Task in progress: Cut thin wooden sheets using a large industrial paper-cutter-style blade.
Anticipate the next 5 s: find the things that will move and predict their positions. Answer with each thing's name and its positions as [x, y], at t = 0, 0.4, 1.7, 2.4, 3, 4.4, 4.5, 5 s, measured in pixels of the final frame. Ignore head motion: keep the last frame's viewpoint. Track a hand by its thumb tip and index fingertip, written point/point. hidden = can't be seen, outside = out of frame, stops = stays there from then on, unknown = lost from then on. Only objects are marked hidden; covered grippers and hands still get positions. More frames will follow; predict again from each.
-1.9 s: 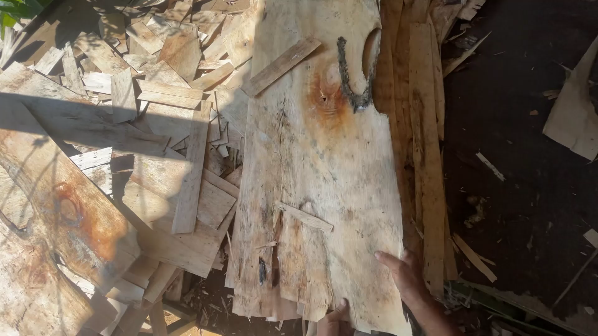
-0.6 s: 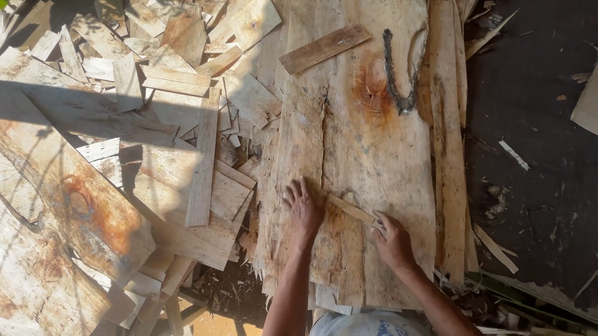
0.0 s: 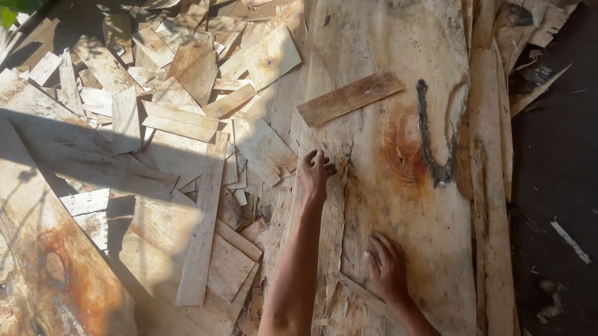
small brown rectangular veneer strip: [350, 99] [322, 81] [158, 135] [158, 135] [158, 135] [158, 135] [158, 135] hidden
veneer sheet with dark hook-shaped bark mark: [388, 187] [388, 187] [390, 204] [423, 194] [399, 202] hidden hidden hidden
wide ragged veneer sheet with orange knot: hidden hidden hidden hidden hidden [540, 254] [539, 252] [524, 245]
left hand: [320, 152]/[315, 151] [314, 107]/[312, 111] [310, 256]/[304, 249] [407, 230]/[404, 228] [370, 240]/[369, 235] outside outside outside
right hand: [368, 252]/[373, 235] [369, 254]/[376, 244] [417, 291]/[441, 267] [392, 314]/[421, 290] [419, 325]/[452, 299] outside outside outside

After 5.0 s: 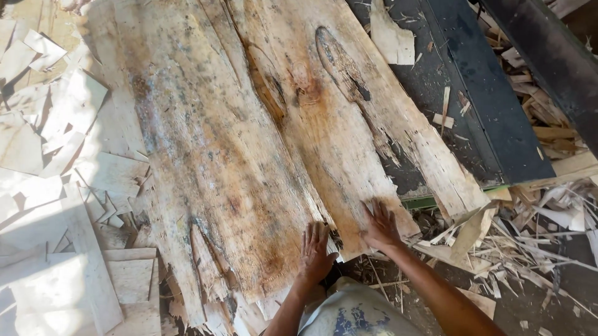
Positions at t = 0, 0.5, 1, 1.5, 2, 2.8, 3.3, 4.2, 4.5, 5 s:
wide ragged veneer sheet with orange knot: [327, 131] [327, 138] [355, 117] [358, 110] [356, 107] [358, 113] [366, 112] [375, 120] [389, 110] [377, 119]
left hand: [336, 255]/[326, 224] [327, 254]/[326, 232] [371, 229]/[363, 222] [363, 257]/[356, 229] [342, 248]/[343, 230] [365, 248]/[368, 231] [350, 256]/[337, 257] [434, 199]/[429, 199] [422, 206]/[415, 209] [415, 212]/[402, 213]
right hand: [358, 233]/[364, 198] [377, 212]/[375, 192] [494, 134]/[491, 122] [515, 154]/[523, 138] [476, 166]/[484, 148] [391, 203]/[379, 206] [501, 183]/[517, 173] [543, 174]/[540, 173] [566, 192]/[572, 190] [541, 191]/[543, 190]

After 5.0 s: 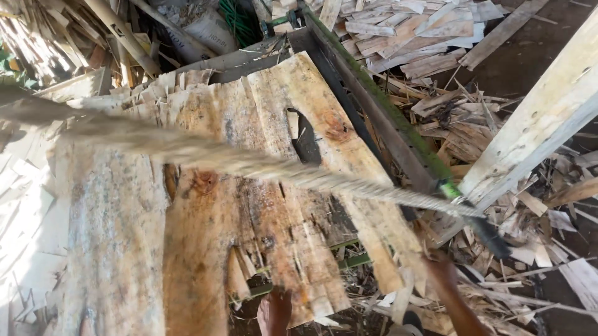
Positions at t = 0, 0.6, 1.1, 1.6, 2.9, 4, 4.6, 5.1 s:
wide ragged veneer sheet with orange knot: [238, 205] [254, 185] [250, 170] [246, 167] [237, 185] stops
long veneer strip with orange knot: hidden hidden hidden hidden [358, 180] [338, 173] [321, 187] [320, 188]
left hand: [290, 291]/[283, 292] [315, 219]/[301, 209] [312, 204]/[298, 195] [311, 206]/[296, 196] [365, 253]/[355, 246] [349, 199]/[347, 186] [324, 236]/[327, 226] [314, 244]/[285, 235]
right hand: [420, 254]/[429, 251] [400, 248]/[397, 254] [374, 222]/[390, 225] [399, 218]/[411, 228] [402, 253]/[408, 239] [385, 262]/[383, 243] [359, 266]/[350, 260] [358, 273]/[355, 267]

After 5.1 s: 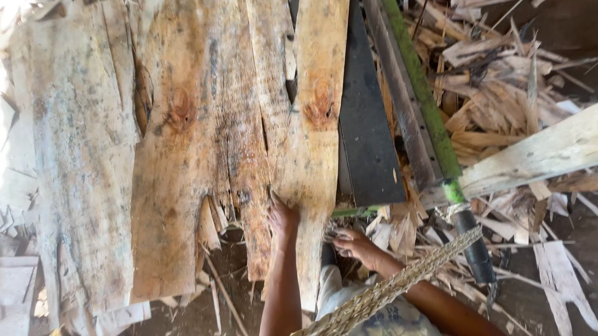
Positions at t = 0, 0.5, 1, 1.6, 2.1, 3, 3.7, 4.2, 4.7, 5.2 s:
long veneer strip with orange knot: [313, 145] [317, 158] [293, 164] [290, 183] [235, 152] [224, 148] [224, 190] [194, 162] [240, 158] [312, 159]
pointed veneer scrap: hidden hidden hidden hidden hidden hidden hidden [314, 212] [310, 233] hidden
left hand: [297, 202]/[269, 190] [296, 193]/[288, 187] [231, 273]/[230, 266] [267, 197]/[245, 181] [207, 80]/[198, 102] [96, 128]/[107, 116] [179, 201]/[172, 192] [159, 198]/[162, 193] [206, 190]/[208, 183] [293, 173]/[295, 172]
right hand: [335, 239]/[334, 230] [333, 244]/[330, 234] [336, 205]/[348, 185] [304, 181]/[306, 162] [268, 246]/[282, 182] [423, 228]/[423, 221] [492, 234]/[464, 220] [346, 210]/[366, 184] [313, 238]/[316, 214] [419, 235]/[411, 228]

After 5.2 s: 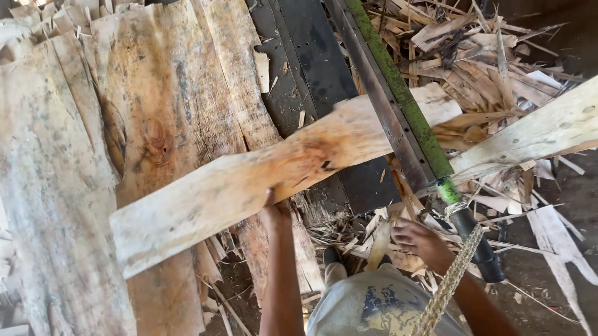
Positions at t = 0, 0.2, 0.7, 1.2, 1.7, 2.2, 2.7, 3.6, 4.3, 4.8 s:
long veneer strip with orange knot: [285, 170] [311, 157] [304, 158] [301, 162] [269, 170] [335, 148] [326, 139] [322, 108] [300, 158] [159, 269]
green cutter blade arm with handle: [392, 93] [392, 93] [376, 95] [371, 101] [369, 93] [370, 95] [371, 97] [366, 101] [369, 98] [377, 90]
left hand: [268, 189]/[271, 187] [299, 171]/[298, 169] [304, 170]/[307, 170] [305, 172]/[307, 171] [303, 182]/[300, 184] [332, 194]/[318, 188] [335, 201]/[329, 198] [334, 169]/[326, 165] [323, 220]/[312, 210] [244, 314]/[227, 306]
right hand: [404, 229]/[395, 222] [497, 222]/[458, 209] [426, 237]/[436, 212] [434, 232]/[443, 209] [426, 234]/[437, 216] [427, 234]/[437, 214] [439, 243]/[445, 201] [418, 234]/[426, 218] [430, 237]/[440, 223] unknown

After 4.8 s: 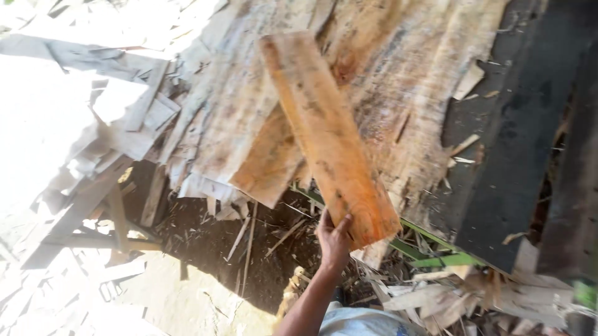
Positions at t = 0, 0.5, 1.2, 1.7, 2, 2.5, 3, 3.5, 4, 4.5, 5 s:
short veneer piece with jagged end and knot hole: [594, 269] [594, 269] [594, 269] [594, 269] [591, 245] outside outside outside [492, 169] [513, 170] [510, 168]
green cutter blade arm with handle: [577, 159] [577, 159] [577, 159] [577, 159] [577, 159] [577, 159] [577, 159] [577, 159] [577, 159] [572, 169] [575, 189]
left hand: [347, 215]/[335, 203] [303, 136]/[289, 129] [460, 206]/[456, 192] [481, 198]/[471, 182] [477, 198]/[469, 182] [471, 200]/[463, 184] [461, 207]/[453, 189] [456, 174]/[476, 182] [452, 212]/[450, 205] [465, 215]/[457, 206] [469, 214]/[459, 205]

